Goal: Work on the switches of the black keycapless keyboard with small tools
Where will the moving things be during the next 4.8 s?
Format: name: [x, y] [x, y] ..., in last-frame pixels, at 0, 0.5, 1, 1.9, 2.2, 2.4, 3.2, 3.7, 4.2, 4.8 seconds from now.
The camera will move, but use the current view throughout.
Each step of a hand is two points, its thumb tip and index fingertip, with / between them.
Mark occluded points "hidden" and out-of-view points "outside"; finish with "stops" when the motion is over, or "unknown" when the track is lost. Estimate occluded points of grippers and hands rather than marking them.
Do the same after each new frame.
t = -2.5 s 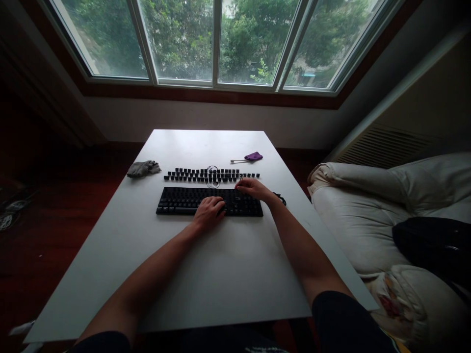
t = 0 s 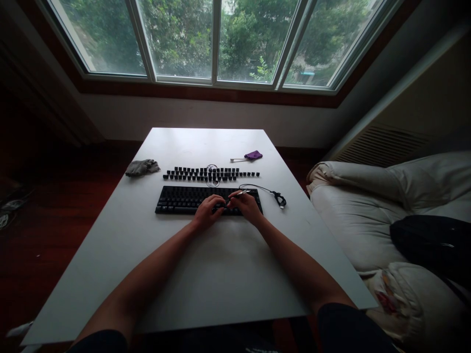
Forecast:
metal keycap puller: [240, 193] [240, 192] [237, 196] [234, 198] [232, 199] [235, 196] [243, 174] [242, 175] [242, 170] [244, 181]
black keycap: [227, 203] [227, 204] [226, 205] [225, 201] [224, 202] [228, 198] [239, 177] stops
right hand: [232, 199]/[230, 197] [232, 198]/[232, 199] [232, 197]/[233, 199] [230, 201]/[228, 201] [226, 205]/[227, 203] [230, 198]/[231, 197] [241, 178]/[242, 178] [240, 177]/[242, 178] [241, 171]/[238, 176] [243, 183]/[243, 184]

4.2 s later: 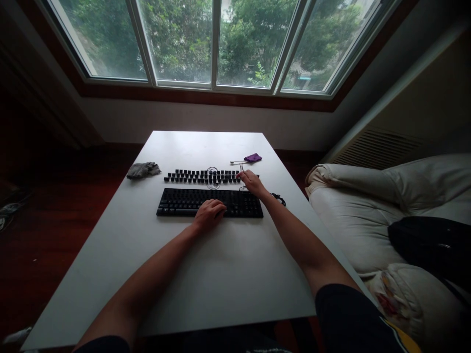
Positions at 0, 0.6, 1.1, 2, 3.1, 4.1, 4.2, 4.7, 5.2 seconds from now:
metal keycap puller: [242, 173] [245, 183] [242, 189] [253, 190] [253, 191] [258, 195] [258, 195] [236, 208] [235, 209]
black keycap: hidden hidden hidden hidden [245, 245] [247, 240] [241, 222] [227, 207] [228, 208]
left hand: [224, 211]/[227, 211] [225, 215]/[230, 209] [224, 216]/[229, 207] [224, 217]/[228, 207] [225, 218]/[230, 207] [246, 242]/[252, 240] [238, 226]/[244, 223] [227, 209]/[228, 203] [227, 209]/[229, 205]
right hand: [242, 173]/[239, 178] [244, 185]/[244, 186] [241, 193]/[240, 194] [246, 196]/[245, 196] [247, 192]/[247, 195] [254, 192]/[253, 198] [254, 193]/[252, 200] [233, 210]/[229, 206] [231, 213]/[230, 207]

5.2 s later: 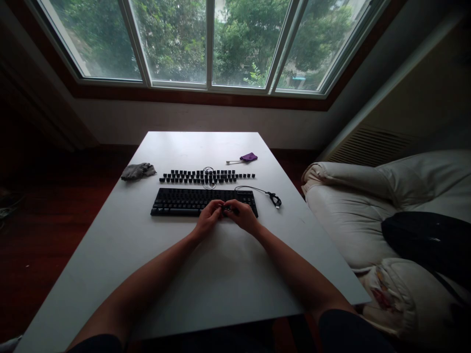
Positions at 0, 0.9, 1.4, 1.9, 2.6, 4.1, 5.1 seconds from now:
metal keycap puller: [230, 208] [232, 209] [230, 209] [235, 204] [237, 199] [235, 201] [232, 202]
right hand: [226, 213]/[225, 206] [229, 212]/[225, 205] [228, 212]/[225, 205] [232, 206]/[230, 200] [232, 203]/[232, 198] [231, 205]/[230, 202] [225, 210]/[225, 210]

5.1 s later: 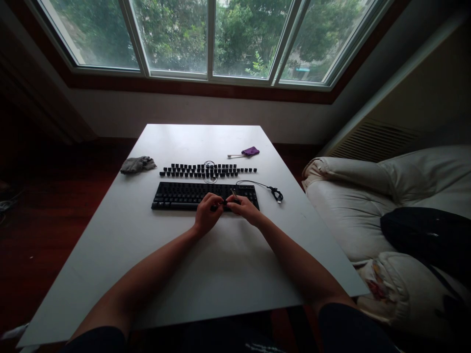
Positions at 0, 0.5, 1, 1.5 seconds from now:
right hand: [227, 204]/[227, 204] [227, 205]/[227, 205] [227, 205]/[227, 205] [231, 198]/[232, 195]

